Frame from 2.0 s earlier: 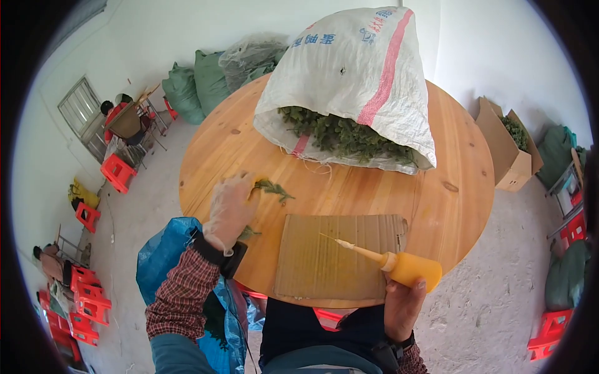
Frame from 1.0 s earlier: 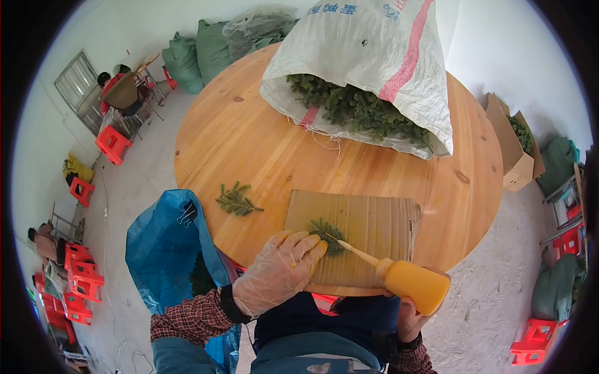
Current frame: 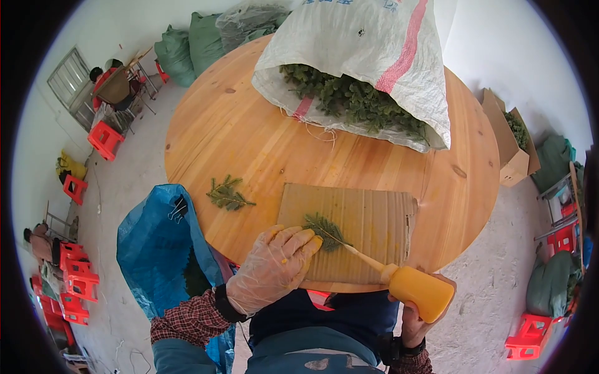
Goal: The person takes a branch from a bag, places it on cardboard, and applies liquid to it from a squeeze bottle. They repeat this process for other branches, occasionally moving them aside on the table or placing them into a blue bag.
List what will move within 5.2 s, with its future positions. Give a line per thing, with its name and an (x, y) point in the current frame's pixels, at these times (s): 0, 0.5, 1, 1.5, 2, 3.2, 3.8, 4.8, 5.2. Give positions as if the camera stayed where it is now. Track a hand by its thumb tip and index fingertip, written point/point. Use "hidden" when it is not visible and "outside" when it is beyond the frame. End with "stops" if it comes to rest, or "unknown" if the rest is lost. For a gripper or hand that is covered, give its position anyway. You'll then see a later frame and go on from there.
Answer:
yellow squeeze bottle: (417, 290) (431, 298) (423, 290) (401, 275) (421, 285) (438, 265) (440, 266) (406, 276) (413, 282)
small green sprig: (324, 231) (326, 232) (328, 233) (324, 230) (325, 229) (226, 148) stops
left hand: (302, 263)/(319, 242) (302, 263)/(318, 242) (299, 249)/(309, 229) (301, 253)/(313, 235) (300, 246)/(310, 225) (348, 121)/(339, 112) (303, 212)/(310, 191) (315, 251)/(329, 231) (315, 250)/(330, 230)
right hand: (409, 307)/(433, 274) (418, 316)/(440, 286) (412, 309)/(434, 277) (379, 294)/(423, 262) (406, 301)/(432, 269) (446, 276)/(436, 256) (449, 282)/(438, 255) (387, 295)/(427, 262) (391, 299)/(433, 268)

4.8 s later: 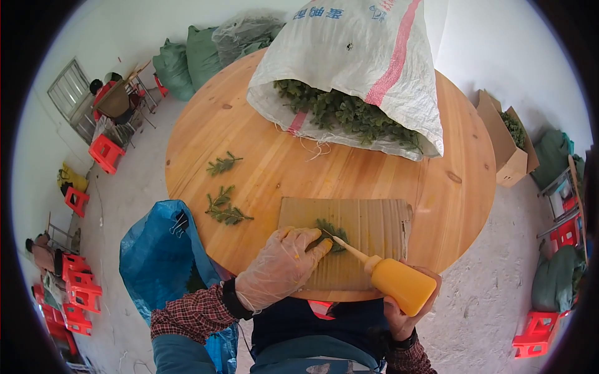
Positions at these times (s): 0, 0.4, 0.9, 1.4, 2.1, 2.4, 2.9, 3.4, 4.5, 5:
yellow squeeze bottle: (401, 283) (407, 289) (406, 283) (423, 291) (443, 295) (447, 277) (427, 268) (425, 269) (417, 289) (393, 301)
small green sprig: (330, 235) (330, 234) (330, 234) (333, 235) (336, 237) (342, 240) hidden hidden (222, 175) (222, 175)
left hand: (311, 262)/(324, 242) (311, 261)/(325, 241) (312, 260)/(325, 241) (313, 260)/(326, 242) (314, 256)/(327, 237) (327, 245)/(337, 225) (263, 150)/(260, 136) (314, 130)/(302, 128) (310, 265)/(321, 249) (310, 265)/(321, 246)
right hand: (382, 302)/(421, 269) (385, 307)/(427, 274) (386, 299)/(426, 268) (405, 307)/(440, 276) (437, 306)/(450, 282) (455, 289)/(447, 266) (438, 278)/(424, 259) (433, 280)/(421, 260) (407, 306)/(424, 277) (366, 320)/(414, 286)

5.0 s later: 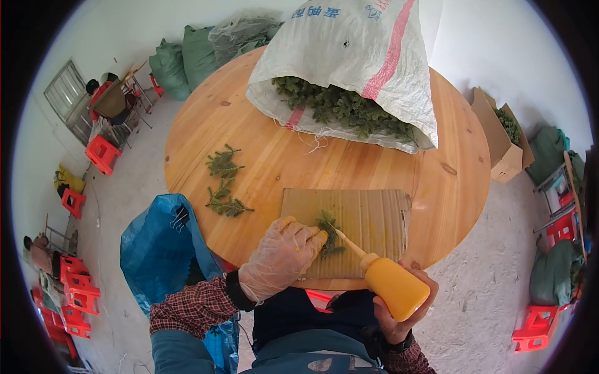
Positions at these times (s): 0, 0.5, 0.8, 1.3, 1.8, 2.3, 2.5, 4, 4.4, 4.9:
yellow squeeze bottle: (394, 285) (387, 299) (385, 292) (380, 304) (380, 304) (382, 316) (383, 320) (423, 253) (429, 254) (428, 256)
bunch of green branches: hidden hidden hidden hidden hidden hidden hidden (351, 111) (352, 112) (356, 151)
left hand: (311, 254)/(321, 235) (310, 254)/(322, 234) (311, 255)/(322, 234) (311, 256)/(321, 233) (311, 254)/(320, 235) (310, 255)/(319, 235) (310, 255)/(319, 235) (303, 135)/(299, 125) (367, 115)/(350, 94) (336, 164)/(339, 154)
right hand: (368, 305)/(414, 270) (357, 317)/(407, 283) (355, 310)/(405, 279) (348, 321)/(401, 290) (347, 320)/(401, 290) (347, 333)/(402, 303) (344, 333)/(404, 305) (434, 264)/(424, 242) (441, 266)/(431, 243) (440, 266)/(428, 244)

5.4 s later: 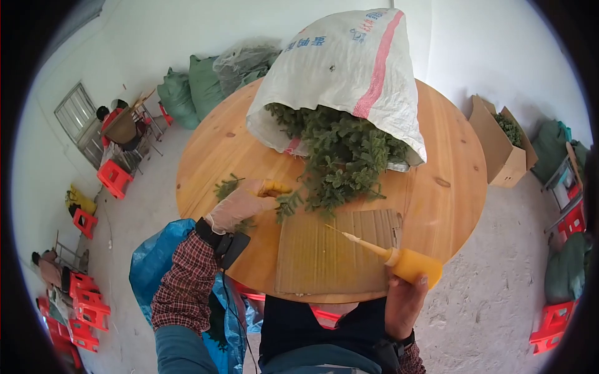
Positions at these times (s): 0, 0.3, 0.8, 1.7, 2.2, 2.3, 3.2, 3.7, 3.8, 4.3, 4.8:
yellow squeeze bottle: (415, 267) (414, 267) (408, 287) (376, 297) (374, 295) (375, 299) (376, 300) (381, 313) (385, 315) (382, 308) (394, 320)
small green sprig: (288, 203) (311, 255) (306, 256) (304, 254) (305, 254) (305, 254) (303, 254) (305, 254) stops
left hand: (280, 205)/(290, 190) (297, 247)/(309, 237) (297, 278)/(306, 260) (295, 281)/(298, 259) (294, 281)/(298, 260) stops
right hand: (427, 276)/(416, 255) (428, 276)/(419, 254) (409, 305)/(414, 272) (349, 317)/(393, 282) (347, 313)/(392, 280) (348, 317)/(394, 284) (349, 317)/(395, 283) (353, 329)/(403, 296) (357, 332)/(403, 299) (357, 324)/(405, 292) (364, 336)/(411, 303)

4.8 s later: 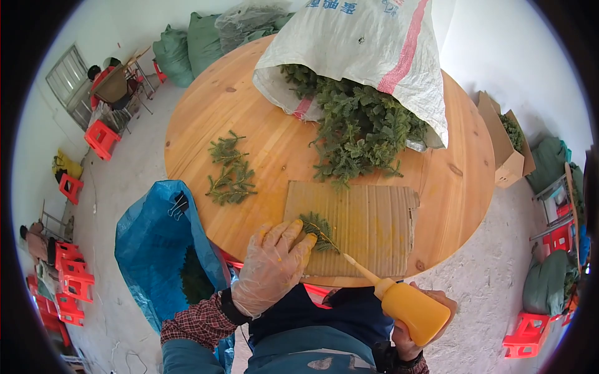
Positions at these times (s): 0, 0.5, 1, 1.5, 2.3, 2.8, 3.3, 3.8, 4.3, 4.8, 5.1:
yellow squeeze bottle: (413, 310) (436, 279) (430, 252) (432, 254) (437, 255) (436, 255) (437, 256) (436, 256) (429, 245) (386, 223) (416, 223)
small green sprig: (319, 232) (320, 237) (257, 174) stops
small green sprig: hidden hidden hidden hidden hidden (320, 160) (317, 175) (330, 225) (330, 226) (305, 246) (333, 238)
small green sprig: hidden hidden hidden hidden hidden (336, 184) (331, 195) (348, 247) (345, 224) (348, 220) (383, 211)
left hand: (301, 260)/(309, 241) (303, 246)/(315, 214) (325, 254)/(332, 230) (330, 246)/(333, 233) (329, 175)/(324, 169) (309, 177)/(304, 171) (298, 181)/(295, 174) (304, 208)/(308, 201) (310, 229)/(313, 220) (284, 249)/(286, 239) (305, 239)/(310, 226)
right hand: (382, 327)/(429, 293) (447, 290)/(435, 266) (445, 257)/(432, 239) (445, 260)/(432, 242) (451, 266)/(438, 245) (450, 268)/(438, 246) (451, 267)/(438, 245) (451, 267)/(439, 242) (452, 256)/(429, 232) (405, 229)/(383, 211) (436, 232)/(419, 207)

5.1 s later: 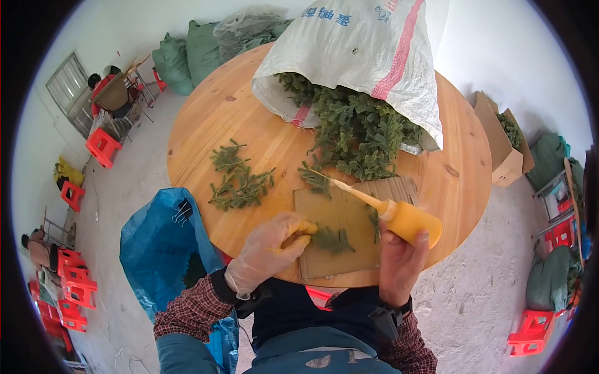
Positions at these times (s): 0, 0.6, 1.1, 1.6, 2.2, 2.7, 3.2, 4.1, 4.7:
yellow squeeze bottle: (411, 223) (430, 278) (411, 280) (404, 277) (406, 277) (418, 283) (428, 282) (451, 283) (450, 285)
small green sprig: (331, 240) (328, 235) (327, 235) (326, 233) (326, 234) (328, 234) (328, 232) (326, 224) (248, 168)
left hand: (304, 242)/(309, 229) (311, 266)/(320, 242) (309, 271)/(316, 246) (308, 267)/(317, 248) (309, 266)/(317, 248) (310, 266)/(319, 247) (311, 267)/(319, 247) (304, 236)/(317, 206) (302, 189)/(310, 176)
right hand: (430, 232)/(414, 208) (436, 296)/(433, 262) (403, 300)/(418, 263) (389, 292)/(417, 262) (388, 291)/(419, 262) (401, 298)/(431, 270) (413, 294)/(438, 271) (451, 299)/(455, 268) (451, 299)/(455, 272)

